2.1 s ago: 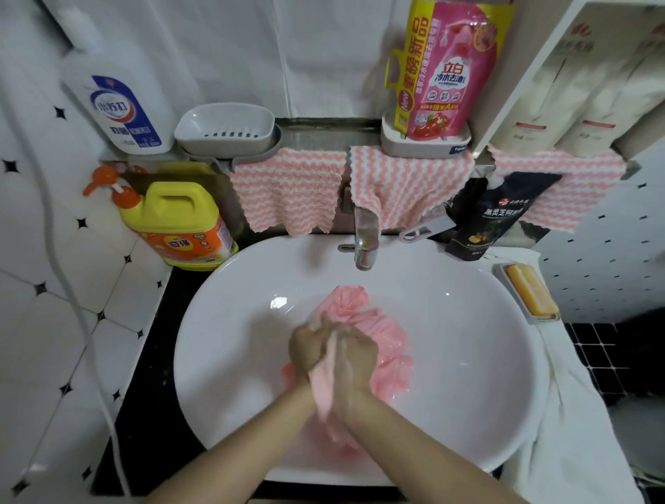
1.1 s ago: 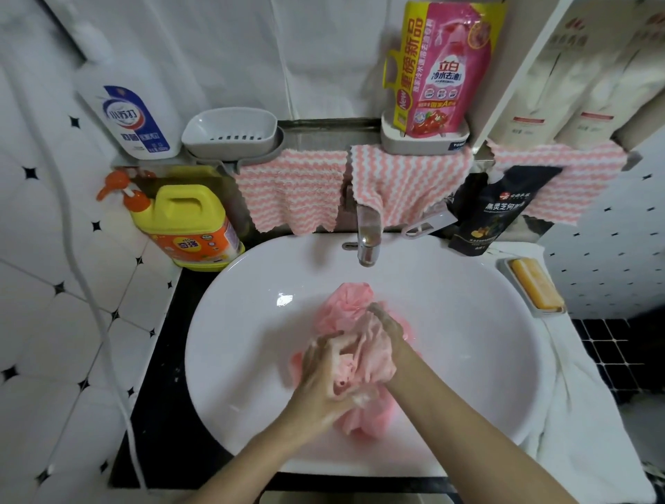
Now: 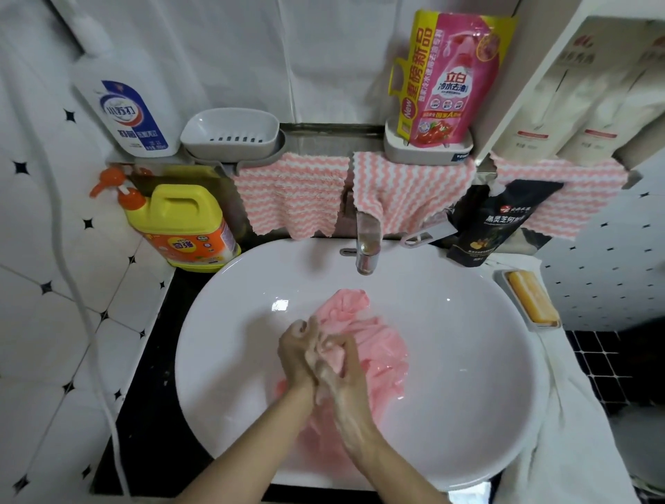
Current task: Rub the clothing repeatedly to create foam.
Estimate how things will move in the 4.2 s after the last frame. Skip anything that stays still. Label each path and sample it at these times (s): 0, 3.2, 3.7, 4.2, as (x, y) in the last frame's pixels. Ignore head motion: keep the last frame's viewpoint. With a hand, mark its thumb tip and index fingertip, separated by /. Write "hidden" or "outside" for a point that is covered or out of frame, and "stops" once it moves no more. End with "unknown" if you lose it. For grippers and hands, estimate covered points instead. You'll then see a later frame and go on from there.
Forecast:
pink garment: (359, 369) hidden (356, 362) (336, 350)

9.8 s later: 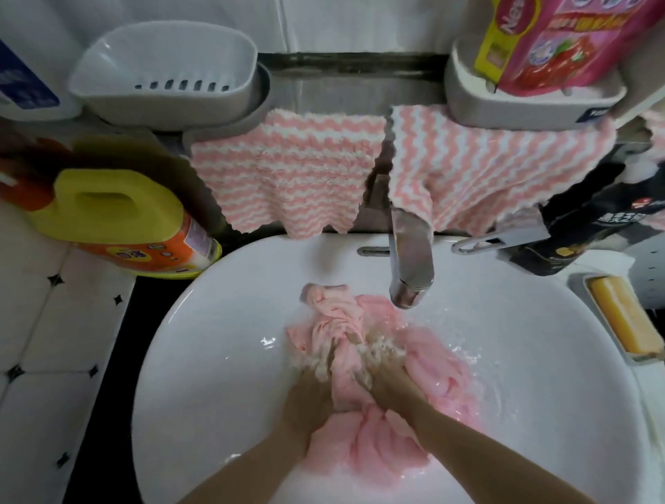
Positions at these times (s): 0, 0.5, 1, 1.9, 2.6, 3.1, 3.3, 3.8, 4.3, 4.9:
pink garment: hidden (371, 391) (374, 402) (370, 400) (374, 415) (371, 416) (371, 410) (375, 377) (375, 403) (383, 415)

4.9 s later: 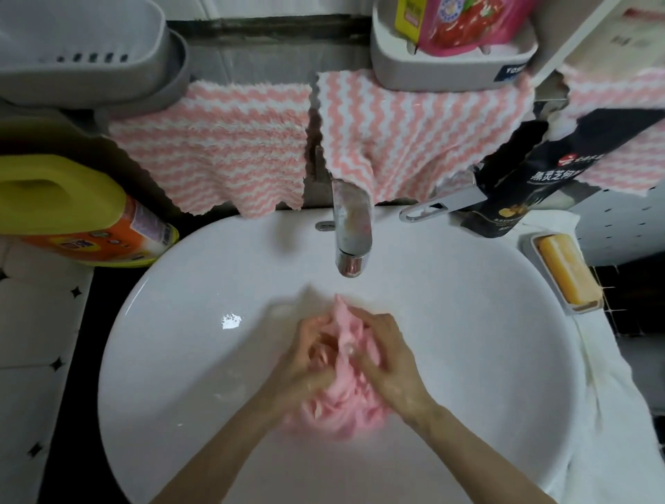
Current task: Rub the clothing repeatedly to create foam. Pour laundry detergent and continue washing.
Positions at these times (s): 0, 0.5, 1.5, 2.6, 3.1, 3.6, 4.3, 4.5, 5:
pink garment: (341, 379) (342, 357) (337, 348) (333, 332) (329, 333) (338, 361) (342, 430) stops
left hand: (346, 368)/(340, 329) (335, 367)/(322, 342) (355, 375)/(329, 336) (333, 347)/(322, 322) (341, 340)/(326, 301) (328, 390)/(319, 328) (356, 349)/(377, 330) (363, 367)/(372, 375) unknown
right hand: (349, 342)/(346, 309) (335, 362)/(335, 340) (338, 364)/(342, 327) (332, 342)/(337, 316) (326, 302)/(333, 299) (354, 364)/(369, 313) (441, 332)/(413, 306) (432, 368)/(406, 368) unknown

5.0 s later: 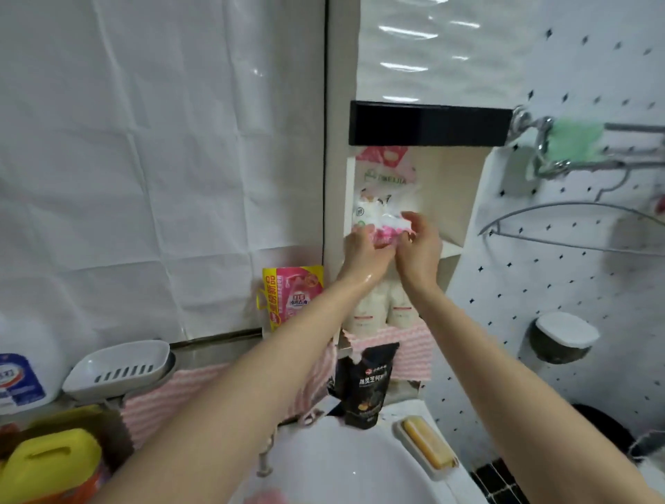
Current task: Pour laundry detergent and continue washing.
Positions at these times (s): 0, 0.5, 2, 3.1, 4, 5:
white and pink detergent pouch: (382, 200) (402, 228) outside outside outside (303, 451)
small white pouch cap: hidden (366, 168) outside outside outside (222, 472)
left hand: (394, 240)/(375, 228) (398, 264)/(363, 274) outside outside outside (239, 491)/(253, 461)
right hand: (403, 236)/(403, 217) (411, 271)/(432, 256) outside/(303, 501) outside (340, 494)/(326, 447) (348, 500)/(343, 473)

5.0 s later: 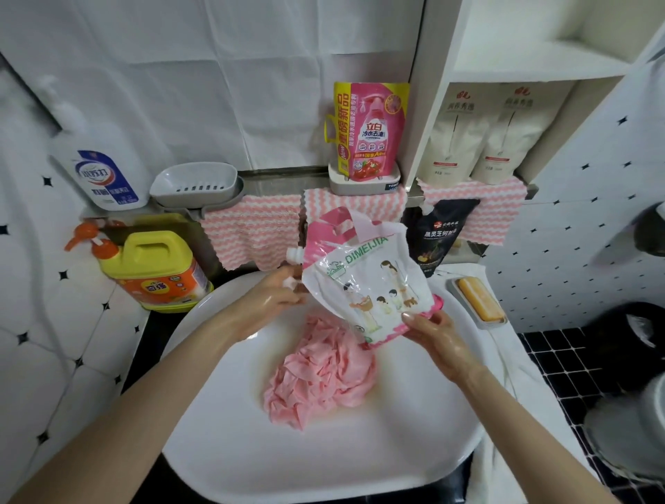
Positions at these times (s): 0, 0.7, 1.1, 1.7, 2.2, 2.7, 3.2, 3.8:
white and pink detergent pouch: (366, 279) (406, 271) (395, 275) (377, 265) (371, 256) (381, 270) (390, 273) (408, 290)
small white pouch cap: (291, 283) (301, 300) (305, 299) (305, 306) (304, 304) (307, 298) (308, 297) (314, 319)
left hand: (306, 298)/(318, 280) (310, 304)/(306, 303) (310, 312)/(311, 301) (319, 317)/(311, 302) (317, 313)/(309, 304) (316, 308)/(314, 294) (315, 305)/(315, 292) (322, 324)/(315, 313)
right hand: (403, 323)/(397, 306) (456, 299)/(450, 277) (444, 288)/(447, 270) (431, 265)/(433, 249) (422, 246)/(425, 236) (437, 275)/(434, 262) (442, 285)/(437, 273) (450, 311)/(446, 296)

